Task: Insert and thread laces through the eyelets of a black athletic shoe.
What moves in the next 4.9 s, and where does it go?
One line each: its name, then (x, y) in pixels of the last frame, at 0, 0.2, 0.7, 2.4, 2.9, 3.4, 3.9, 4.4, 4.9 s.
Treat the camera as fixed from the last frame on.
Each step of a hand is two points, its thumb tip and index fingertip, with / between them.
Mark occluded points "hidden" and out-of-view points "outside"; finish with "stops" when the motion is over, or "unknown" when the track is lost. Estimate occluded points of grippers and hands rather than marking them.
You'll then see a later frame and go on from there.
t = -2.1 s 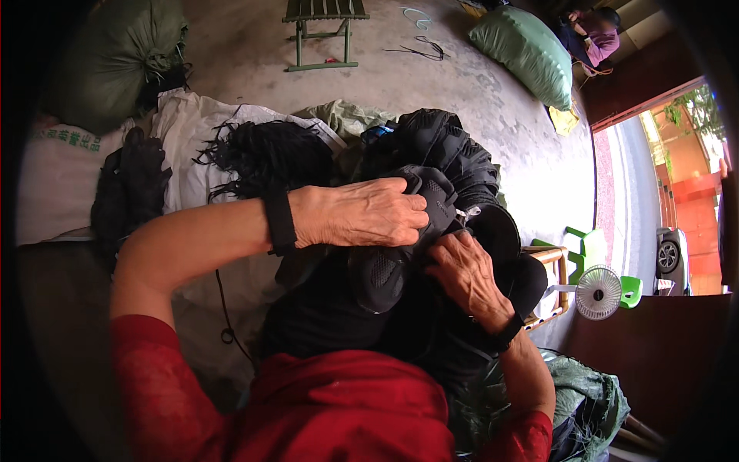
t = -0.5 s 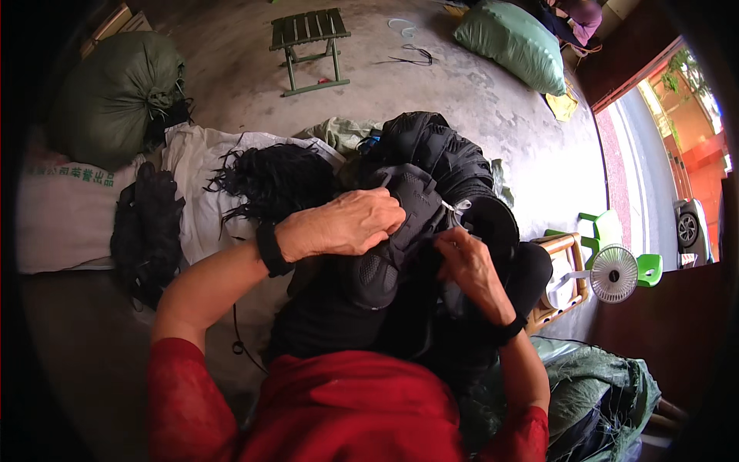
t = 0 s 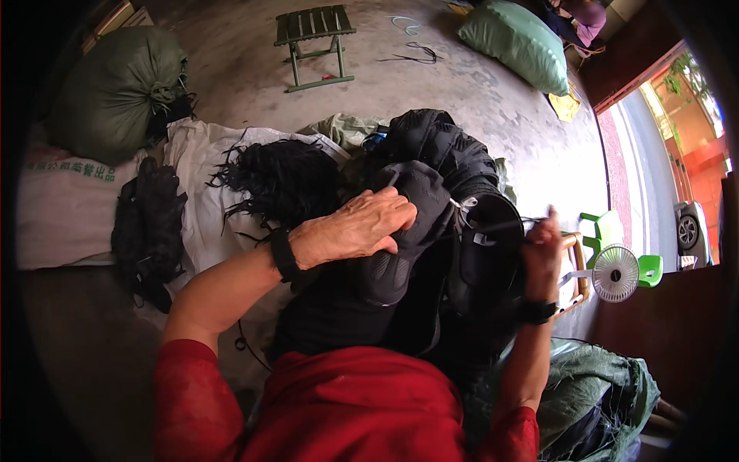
black shoelace: (468, 230) (464, 228) (462, 232) (531, 228) (514, 206) (567, 236) (428, 223) (397, 219) (412, 241)
left hand: (393, 251)/(401, 227) (388, 234)/(395, 220) (387, 224)/(381, 216) (387, 220)/(393, 217) (380, 225)/(382, 223) (432, 222)/(442, 205) (287, 124)/(294, 129) (215, 123)/(225, 122) (378, 213)/(374, 196)
right hand: (548, 216)/(541, 215) (549, 220)/(540, 214) (498, 233)/(493, 226) unknown

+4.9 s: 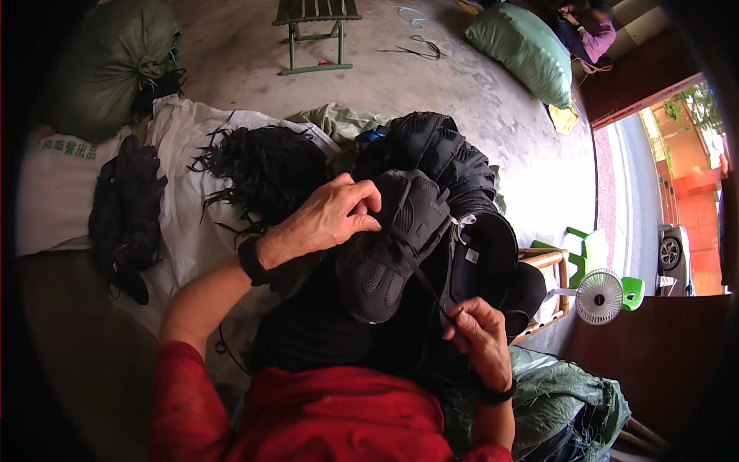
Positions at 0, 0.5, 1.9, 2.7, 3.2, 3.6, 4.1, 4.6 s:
black athletic shoe upper: (390, 243) (388, 243) (390, 244) (392, 244) (386, 249) (389, 247) (395, 252) (406, 256)
black shoelace: (410, 261) (401, 239) (402, 244) (407, 244) (412, 251) (415, 249) (427, 265) (529, 276)
left hand: (376, 227)/(373, 208) (239, 87)/(248, 87) (368, 217)/(368, 216) (378, 226)/(376, 222) (388, 234)/(384, 230) (392, 234)/(388, 227) (403, 287)/(410, 263) (396, 277)/(402, 252)
right hand: (461, 311)/(450, 313) (458, 302)/(457, 295) (431, 256)/(435, 256) (437, 258)/(438, 260) (436, 258)/(443, 236) (430, 265)/(437, 252) (427, 273)/(426, 267) (706, 342)/(704, 336)

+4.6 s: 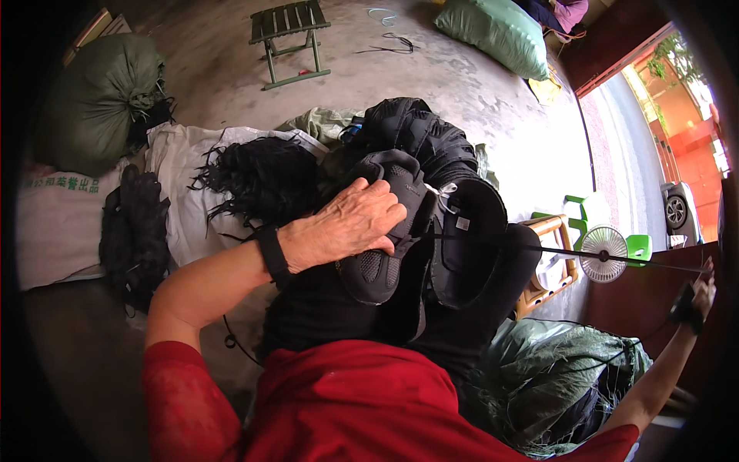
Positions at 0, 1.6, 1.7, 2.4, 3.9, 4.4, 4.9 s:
black athletic shoe upper: (387, 229) (372, 226) (377, 226) (372, 215) (368, 221) stops
black shoelace: (508, 244) (453, 228) (457, 230) (423, 224) (400, 206) (360, 202) (379, 223)
left hand: (381, 251)/(383, 223) (358, 210)/(375, 201) (369, 219)/(383, 212) (390, 237)/(394, 234) (351, 149)/(356, 159) (155, 103)/(163, 102) (156, 156)/(162, 153)
right hand: (699, 274)/(696, 270) (627, 250)/(624, 242) (623, 250)/(620, 241) (422, 250)/(412, 248) (675, 307)/(677, 295) (461, 242)/(456, 239) (413, 230)/(409, 238)

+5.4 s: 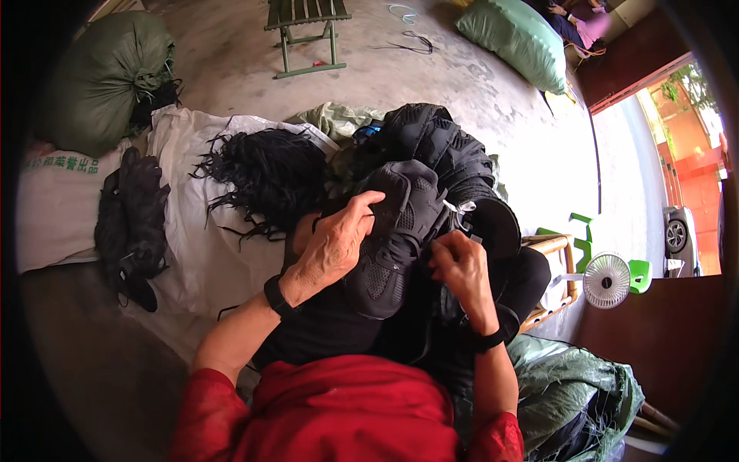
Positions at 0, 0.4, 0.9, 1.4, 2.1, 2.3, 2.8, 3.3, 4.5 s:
black shoelace: (410, 243) (407, 235) (417, 242) (407, 243) (428, 266) (435, 266) (446, 262) (506, 253) (399, 228)
left hand: (369, 214)/(383, 196) (370, 207)/(368, 207) (388, 222)/(391, 220) (396, 218)/(393, 215) (390, 237)/(400, 222) (407, 249)/(417, 234) (421, 247)/(427, 245) (408, 224)/(438, 212) (388, 224)/(387, 221)
right hand: (433, 248)/(433, 253) (429, 244)/(429, 253) (429, 250)/(432, 250) (433, 252)/(433, 234) (444, 207)/(436, 214) (458, 193)/(445, 200) (533, 173)/(514, 181) (658, 304)/(657, 300) (416, 240)/(409, 231)

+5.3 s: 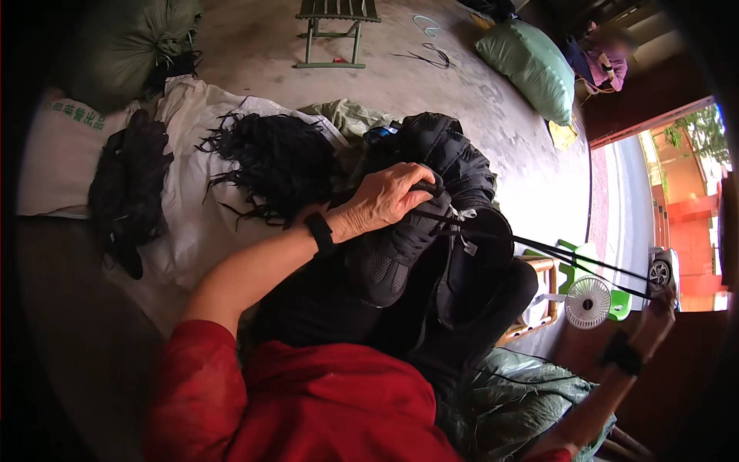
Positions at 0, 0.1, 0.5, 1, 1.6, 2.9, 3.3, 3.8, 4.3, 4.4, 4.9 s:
black shoelace: (514, 240) (528, 251) (510, 247) (468, 226) (463, 222) (406, 199) (387, 172) (464, 213) (432, 229) (478, 230) (449, 222)
left hand: (431, 197)/(433, 180) (433, 196)/(437, 182) (439, 222)/(447, 183) (439, 191)/(432, 185) (434, 212)/(438, 192) (375, 151)/(396, 159) (279, 35)/(308, 52) outside/(493, 67) (453, 205)/(458, 199) (441, 220)/(445, 213) (372, 91)/(389, 90)
right hand: (656, 307)/(657, 298) (678, 313)/(679, 303) (663, 271)/(662, 260) (439, 251)/(439, 247) (434, 237)/(437, 237) (369, 283)/(367, 267) (363, 286)/(362, 270) (377, 269)/(391, 231) (504, 300)/(485, 300) (563, 308)/(548, 309) (626, 223)/(613, 216)

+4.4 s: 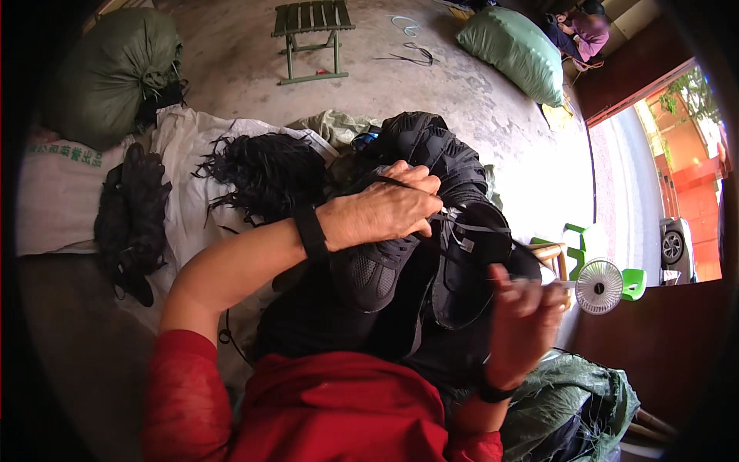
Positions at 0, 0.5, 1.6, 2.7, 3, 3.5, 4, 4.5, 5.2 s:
black shoelace: (462, 226) (424, 222) (398, 232) (400, 243) (401, 245) (405, 234) (403, 231) (468, 271) (428, 240)
left hand: (426, 219)/(429, 212) (328, 100)/(348, 95) (388, 215)/(394, 210) (383, 223)/(385, 222) (394, 231)/(393, 227) (397, 226)/(413, 217) (395, 229)/(411, 216) (376, 223)/(389, 189) (392, 218)/(385, 202)
right hand: (560, 300)/(543, 303) (622, 199)/(608, 193) (432, 202)/(431, 200) (432, 204)/(427, 205) (430, 205)/(425, 207) (429, 205)/(423, 205) (403, 236)/(424, 241) (573, 368)/(570, 376) (456, 252)/(437, 245)

